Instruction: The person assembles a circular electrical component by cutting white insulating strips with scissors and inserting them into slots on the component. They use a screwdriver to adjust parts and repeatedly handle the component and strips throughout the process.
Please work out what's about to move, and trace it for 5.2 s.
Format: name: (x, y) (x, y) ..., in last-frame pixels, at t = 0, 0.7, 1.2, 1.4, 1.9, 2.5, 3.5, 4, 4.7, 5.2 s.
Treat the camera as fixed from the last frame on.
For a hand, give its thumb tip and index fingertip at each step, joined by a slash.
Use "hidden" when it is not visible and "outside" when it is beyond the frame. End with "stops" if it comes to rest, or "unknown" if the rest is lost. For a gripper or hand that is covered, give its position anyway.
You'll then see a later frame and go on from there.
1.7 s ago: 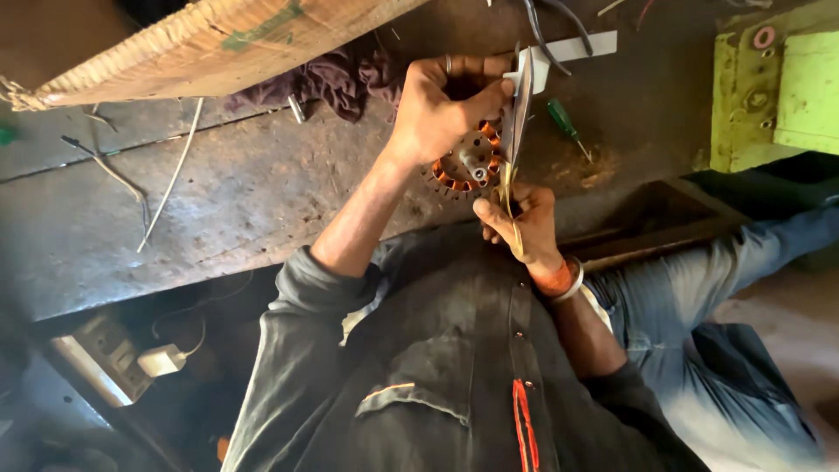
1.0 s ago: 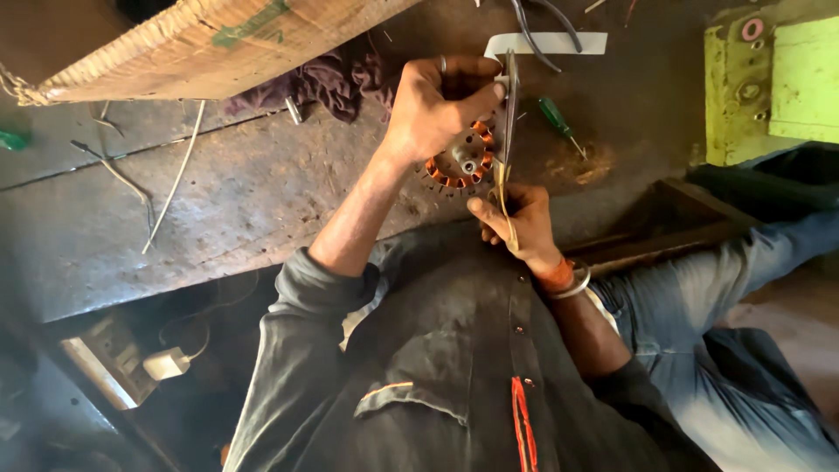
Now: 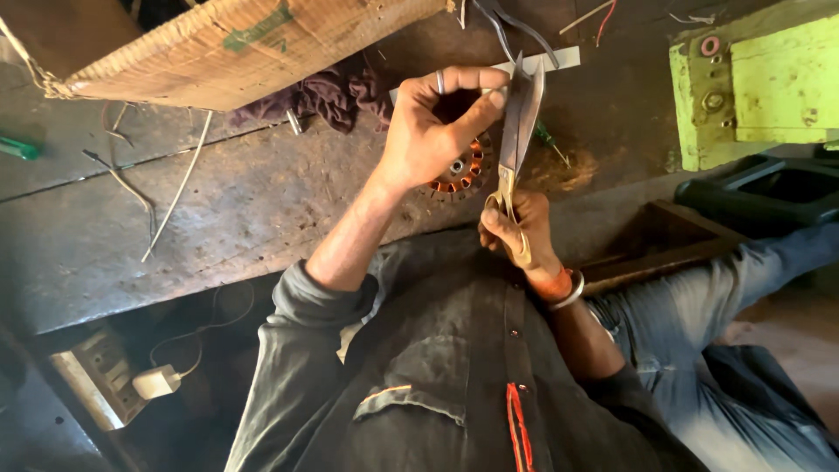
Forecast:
brass-handled scissors: (511, 155) (518, 178) (519, 181) (520, 182) (523, 179) (611, 158) (608, 142) stops
small white insulation piece: (498, 90) (528, 107) (526, 113) (527, 117) (516, 181) (504, 246) (516, 252) (517, 257) (518, 285) (516, 290)
left hand: (496, 99)/(501, 80) (521, 112)/(521, 96) (524, 121)/(524, 104) (523, 123)/(520, 108) (523, 137)/(520, 120) (508, 254)/(515, 244) (515, 255)/(512, 253) (508, 270)/(515, 256) (509, 296)/(517, 280) (503, 294)/(516, 281)
right hand: (487, 212)/(487, 221) (479, 222)/(497, 236) (477, 221)/(492, 236) (477, 223)/(492, 239) (481, 222)/(496, 237) (581, 196)/(604, 204) (519, 260)/(516, 248) (520, 268)/(521, 259) (521, 292)/(526, 285) (516, 293)/(525, 291)

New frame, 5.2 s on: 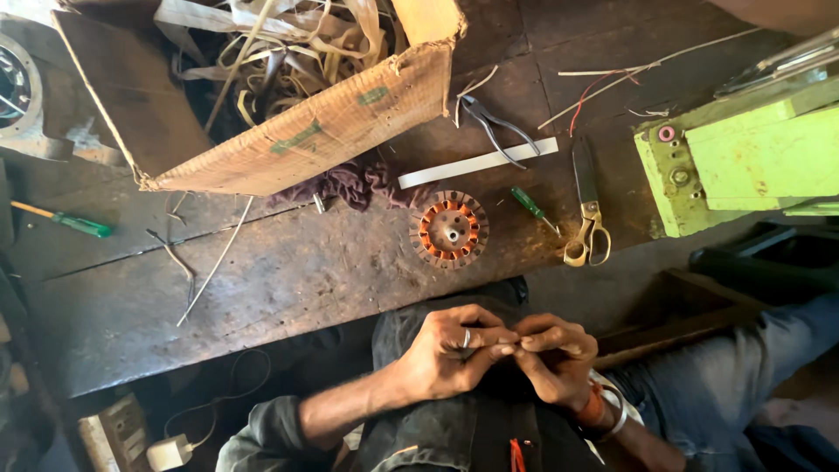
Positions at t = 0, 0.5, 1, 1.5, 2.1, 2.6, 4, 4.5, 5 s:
round stator with copper coils: (450, 229) (450, 229) (450, 229) (450, 229) (450, 229) (450, 229) (450, 229) (450, 229) (469, 224)
small white insulation piece: (516, 345) (524, 287) (511, 297) (507, 308) (499, 279) (494, 306) (511, 282) (512, 285) (521, 243)
left hand: (503, 349)/(515, 336) (518, 311)/(519, 289) (500, 309)/(504, 295) (496, 311)/(500, 311) (490, 285)/(498, 276) (492, 317)/(493, 302) (499, 306)/(502, 286) (491, 285)/(496, 276) (470, 185)/(469, 182)
right hand: (519, 347)/(526, 345) (519, 302)/(528, 297) (514, 295)/(517, 287) (511, 307)/(510, 311) (510, 289)/(504, 280) (504, 314)/(502, 295) (518, 286)/(520, 277) (515, 287)/(516, 277) (527, 247)/(527, 245)

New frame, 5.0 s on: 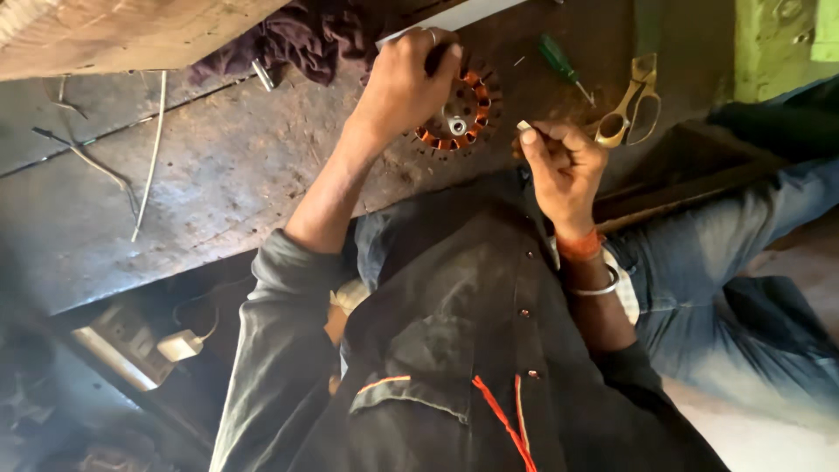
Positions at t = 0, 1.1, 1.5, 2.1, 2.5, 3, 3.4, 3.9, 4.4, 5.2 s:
round stator with copper coils: (452, 110) (470, 158) (472, 155) (459, 147) (462, 144) (463, 144) (459, 144) (468, 147) stops
small green screwdriver: (564, 67) (564, 67) (564, 67) (564, 67) (564, 67) (564, 67) (564, 67) (588, 80) (604, 89) (563, 116)
small white insulation piece: (523, 126) (502, 116) (499, 111) (496, 183) (489, 188) (487, 190) (511, 173) hidden hidden hidden
left hand: (456, 48)/(455, 42) (469, 178)/(476, 142) (466, 175)/(469, 139) (464, 172)/(462, 132) (464, 169)/(459, 129) (462, 170)/(457, 134) (459, 169)/(459, 137) (476, 169)/(459, 140) (466, 174)/(462, 141) (466, 174)/(454, 147)
right hand: (529, 132)/(531, 128) (508, 120)/(515, 121) (503, 114)/(511, 112) (497, 181)/(502, 172) (491, 185)/(498, 175) (488, 191)/(492, 179) (515, 175)/(523, 161) (645, 113)/(630, 114) (620, 68)/(661, 37) (605, 103)/(594, 109)

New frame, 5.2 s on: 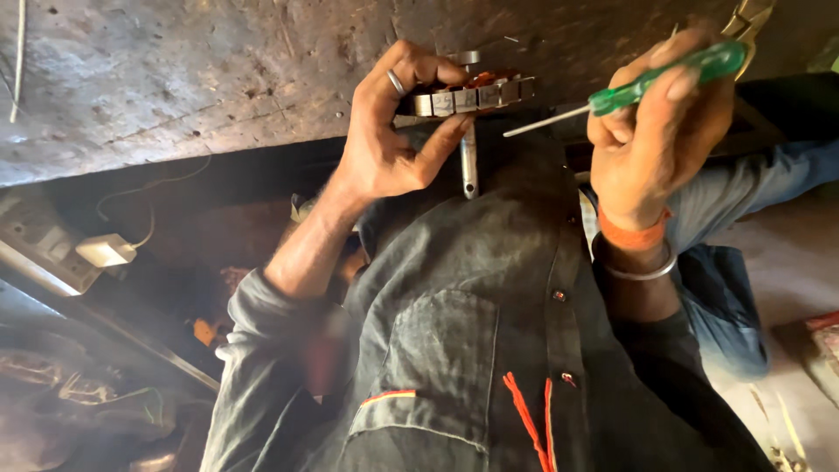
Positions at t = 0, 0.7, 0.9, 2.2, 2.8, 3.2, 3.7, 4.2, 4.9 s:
round stator with copper coils: (472, 97) (467, 97) (466, 96) (451, 81) (452, 86) (450, 88) (452, 95) (443, 91) (446, 92)
small green screwdriver: (629, 92) (571, 134) (578, 108) (483, 172) (557, 127) (546, 130) (479, 174) outside outside
left hand: (460, 120)/(449, 80) (461, 120)/(451, 76) (462, 118)/(451, 73) (461, 103)/(446, 53) (453, 109)/(438, 62) (452, 111)/(440, 66) (459, 120)/(447, 64) (454, 113)/(433, 74) (433, 121)/(430, 68)
right hand: (687, 72)/(659, 66) (571, 144)/(612, 105) (573, 123)/(605, 93) (461, 180)/(482, 173) (554, 145)/(564, 116) (518, 126)/(531, 102) (460, 140)/(474, 124) (675, 31)/(685, 53) (477, 108)/(490, 66)

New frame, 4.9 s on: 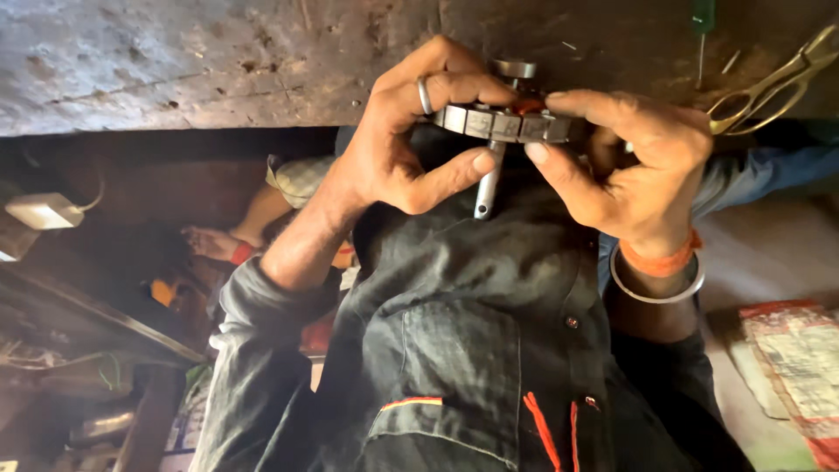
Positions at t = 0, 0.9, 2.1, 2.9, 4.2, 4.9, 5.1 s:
small white insulation piece: hidden hidden (660, 159) (624, 138) (586, 185) (530, 135) (529, 136)
left hand: (493, 160)/(502, 101) (499, 149)/(511, 104) (490, 142)/(496, 90) (492, 135)/(499, 85) (493, 135)/(496, 85) (495, 138)/(501, 86) (495, 140)/(503, 91)
right hand: (537, 141)/(561, 97) (526, 146)/(562, 101) (638, 154)/(659, 117) (612, 132)/(627, 111) (588, 179)/(602, 176) (544, 137)/(541, 143) (546, 145)/(542, 146)

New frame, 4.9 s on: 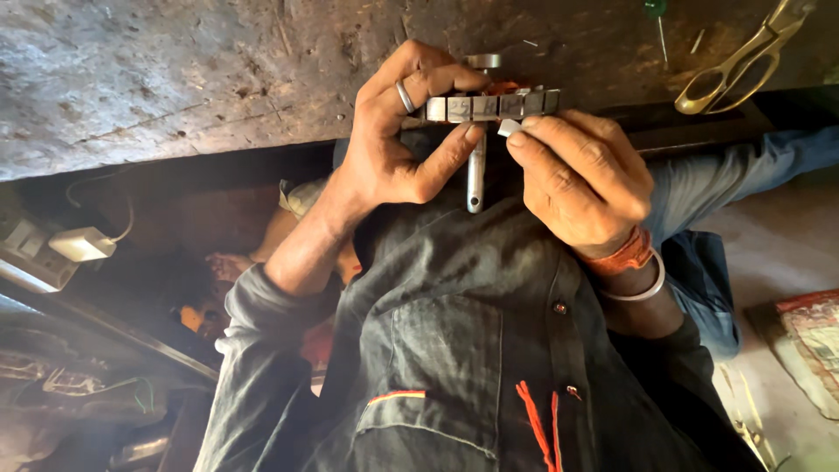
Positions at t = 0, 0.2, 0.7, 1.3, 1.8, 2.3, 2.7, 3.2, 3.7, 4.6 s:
small white insulation piece: (509, 127) (508, 128) (502, 126) (492, 127) (495, 129) (494, 136) (488, 135) (488, 132) (484, 128) (497, 125)
left hand: (476, 131)/(476, 81) (477, 133)/(479, 86) (478, 131)/(481, 81) (484, 132)/(480, 81) (484, 142)/(491, 88) (480, 143)/(487, 93) (477, 145)/(485, 95) (480, 147)/(485, 85) (483, 148)/(490, 91) (478, 135)/(501, 89)
right hand: (524, 129)/(518, 132) (525, 136)/(519, 135) (516, 137)/(512, 135) (506, 139)/(499, 132) (508, 132)/(499, 130) (502, 139)/(497, 134) (499, 140)/(490, 137) (499, 140)/(492, 136) (491, 133)/(485, 130) (507, 137)/(493, 131)

